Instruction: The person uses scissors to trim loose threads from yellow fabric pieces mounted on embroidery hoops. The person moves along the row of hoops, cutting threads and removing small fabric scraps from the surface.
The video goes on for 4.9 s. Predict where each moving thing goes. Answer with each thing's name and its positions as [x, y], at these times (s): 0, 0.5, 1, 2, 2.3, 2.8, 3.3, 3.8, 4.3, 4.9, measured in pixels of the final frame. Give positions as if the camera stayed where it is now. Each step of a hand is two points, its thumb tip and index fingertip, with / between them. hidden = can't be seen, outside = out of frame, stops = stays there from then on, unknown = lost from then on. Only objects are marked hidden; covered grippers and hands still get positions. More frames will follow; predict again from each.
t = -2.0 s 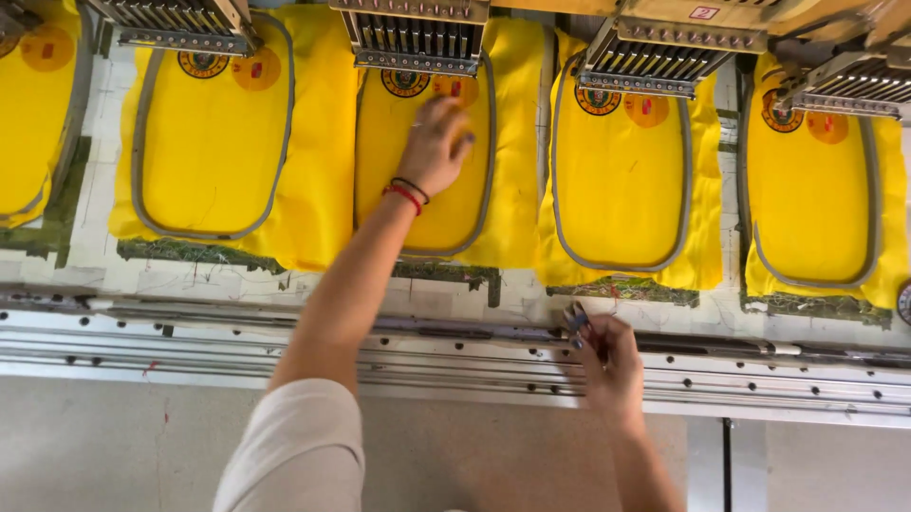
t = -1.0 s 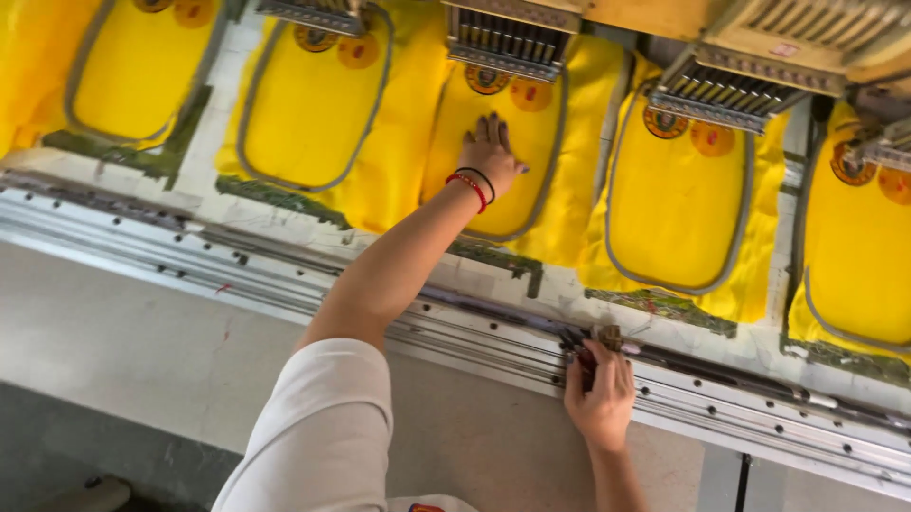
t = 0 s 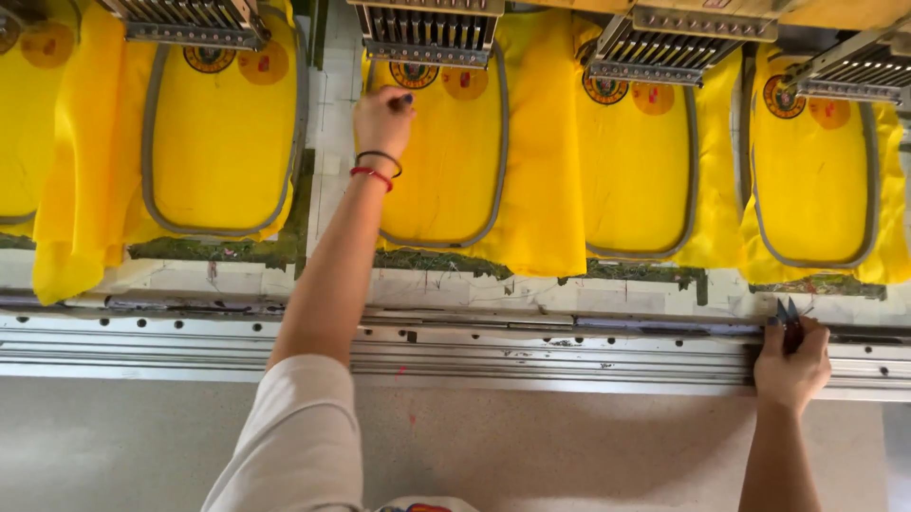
thread snips with patterned fabric tail: [790, 324] [792, 323] [792, 323] [787, 324] [798, 326] [471, 114] [469, 98] [495, 181] [530, 217] [513, 126]
left hand: [406, 94]/[419, 90] [436, 78]/[422, 75] [455, 102]/[449, 90] [448, 92]/[446, 111] [450, 97]/[451, 99] [442, 86]/[444, 84] [444, 92]/[447, 87] [453, 122]/[452, 121] [445, 115]/[461, 123] [458, 94]/[472, 75]
right hand: [780, 322]/[799, 322] [782, 323]/[799, 323] [779, 323]/[797, 322] [776, 321]/[794, 322] [767, 310]/[789, 306] [473, 128]/[479, 106] [473, 108]/[480, 91] [485, 182]/[491, 169] [522, 224]/[535, 206] [517, 136]/[522, 118]

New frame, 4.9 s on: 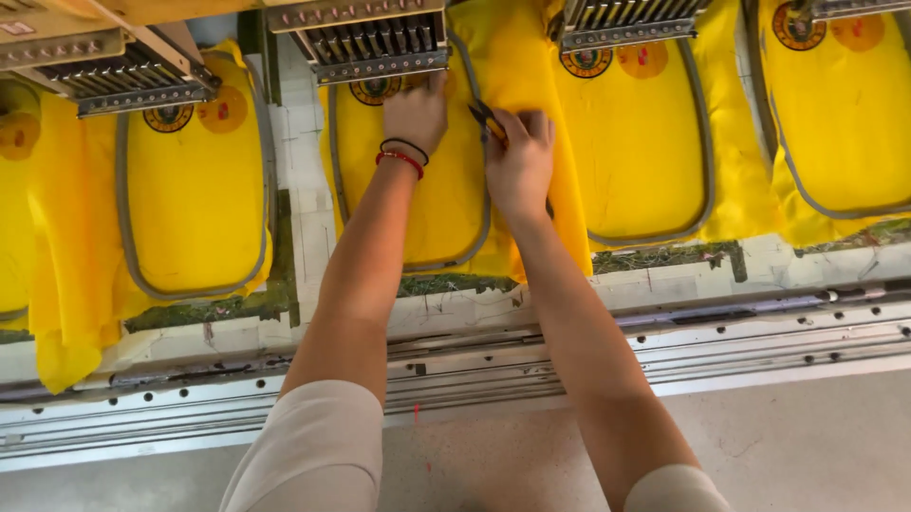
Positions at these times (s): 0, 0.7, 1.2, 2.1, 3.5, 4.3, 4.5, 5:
thread snips with patterned fabric tail: [490, 122] [472, 91] [508, 161] [529, 326] [474, 123] [442, 87] [441, 90] [478, 165]
left hand: [430, 97]/[442, 73] [441, 92]/[445, 74] [451, 174]/[450, 180] [388, 103]/[396, 88] [456, 135]/[428, 101] [427, 133]/[415, 106] [426, 133]/[414, 106] [411, 103]/[397, 73]
right hand: [497, 133]/[498, 111] [490, 117]/[480, 84] [509, 171]/[507, 149] [527, 331]/[533, 307] [484, 131]/[478, 106] [460, 99]/[441, 71] [462, 99]/[440, 74] [494, 174]/[483, 150]

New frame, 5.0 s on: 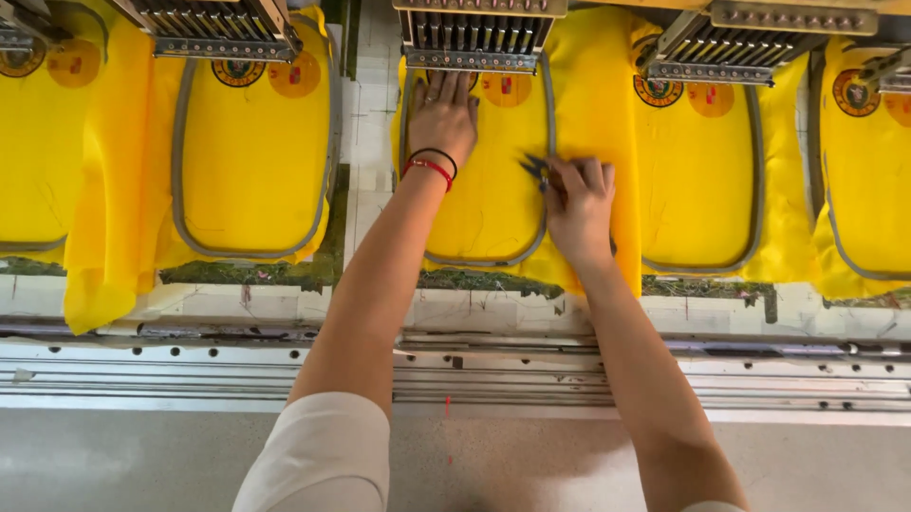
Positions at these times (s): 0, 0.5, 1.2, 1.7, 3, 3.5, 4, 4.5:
thread snips with patterned fabric tail: [542, 172] [566, 375] [525, 361] [525, 357] [322, 119] [322, 102] [312, 92] [316, 96]
left hand: [477, 102]/[467, 71] [416, 178]/[420, 165] [270, 67]/[269, 69] [222, 82]/[235, 83] [296, 85]/[295, 78] [284, 94]/[298, 77] stops
right hand: [556, 184]/[550, 159] [561, 382]/[575, 354] [522, 369]/[536, 347] [524, 365]/[537, 344] [328, 129]/[328, 111] [334, 117]/[327, 86] [330, 112]/[320, 87] [335, 107]/[318, 87]

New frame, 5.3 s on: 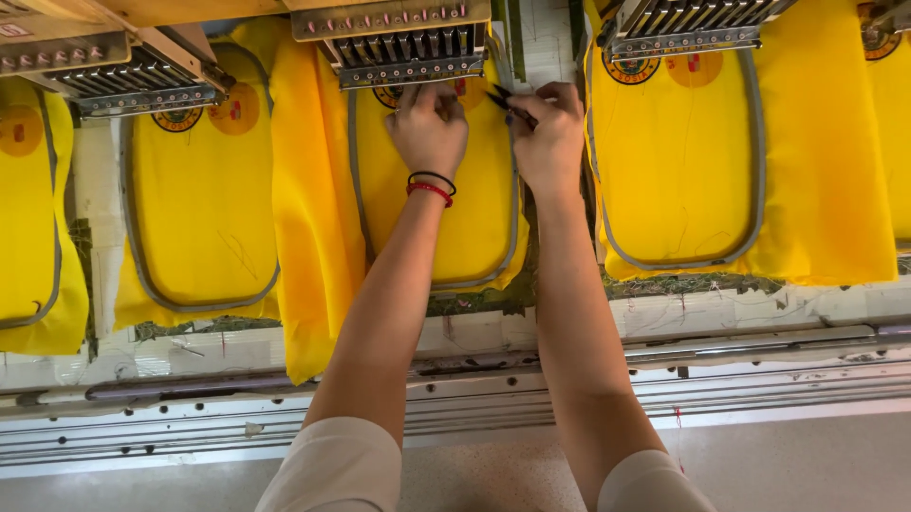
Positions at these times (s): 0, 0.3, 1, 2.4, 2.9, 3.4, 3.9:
thread snips with patterned fabric tail: [511, 107] [506, 101] [501, 98] [489, 94] stops
left hand: [444, 101]/[457, 95] [451, 107]/[463, 96] [436, 101]/[450, 97] [448, 116]/[449, 106] [448, 111]/[466, 115] [449, 116]/[465, 83] [447, 115]/[462, 81]
right hand: [527, 111]/[514, 93] [524, 121]/[514, 87] [519, 114]/[511, 81] [501, 96]/[486, 79] [510, 102]/[494, 79] [509, 106]/[492, 79] [511, 113]/[498, 78]

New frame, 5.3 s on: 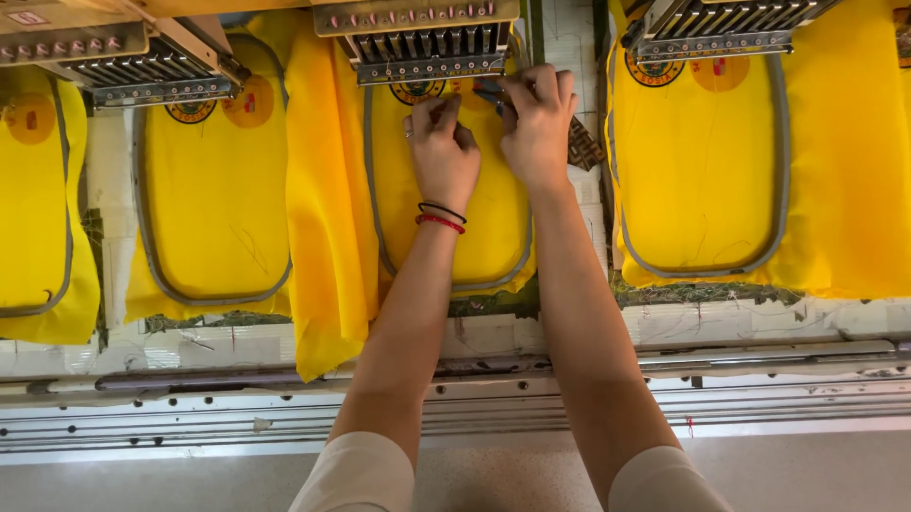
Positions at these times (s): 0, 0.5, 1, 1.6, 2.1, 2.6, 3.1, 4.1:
thread snips with patterned fabric tail: [497, 95] [492, 93] [507, 100] [497, 100] [494, 99] [499, 94] [486, 106] [463, 101]
left hand: [447, 127]/[460, 98] [449, 129]/[460, 98] [459, 113]/[462, 89] [465, 89]/[462, 93] [422, 103]/[414, 97] [426, 95]/[399, 78] [423, 112]/[433, 88] [427, 114]/[430, 87]
right hand: [518, 102]/[504, 80] [512, 104]/[498, 80] [524, 111]/[514, 86] [516, 111]/[506, 88] [512, 109]/[501, 86] [514, 103]/[507, 81] [499, 119]/[492, 98] [470, 114]/[474, 91]

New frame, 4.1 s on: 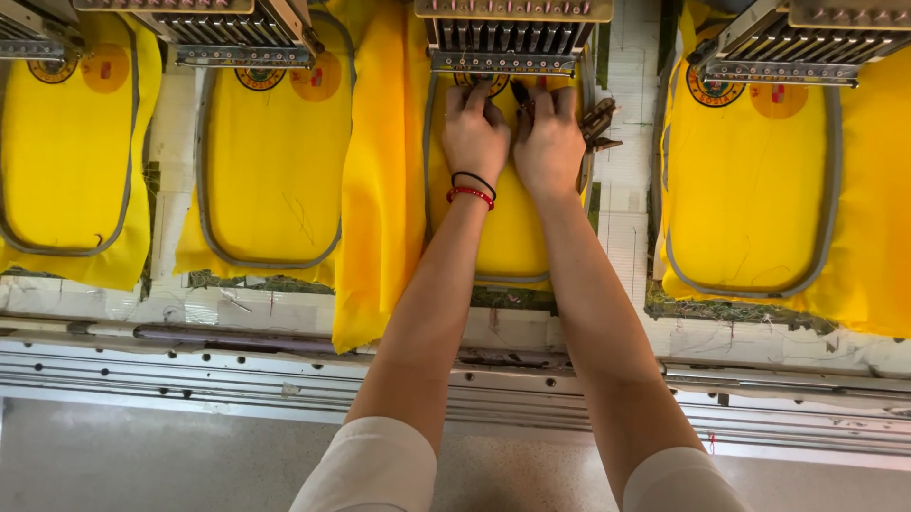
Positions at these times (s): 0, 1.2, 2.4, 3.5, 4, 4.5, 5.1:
thread snips with patterned fabric tail: [522, 100] [588, 402] [600, 361] [314, 142] [309, 98] [316, 96] [306, 94]
left hand: [484, 108]/[490, 83] [584, 146]/[573, 109] [274, 78]/[289, 86] [306, 97]/[320, 69] [311, 94]/[318, 78] [311, 96]/[317, 62] [286, 102]/[286, 66]
right hand: [528, 113]/[535, 91] [588, 412]/[595, 393] [593, 370]/[610, 356] [306, 152]/[322, 133] [313, 116]/[320, 94] [321, 110]/[326, 97] [313, 109]/[318, 88]

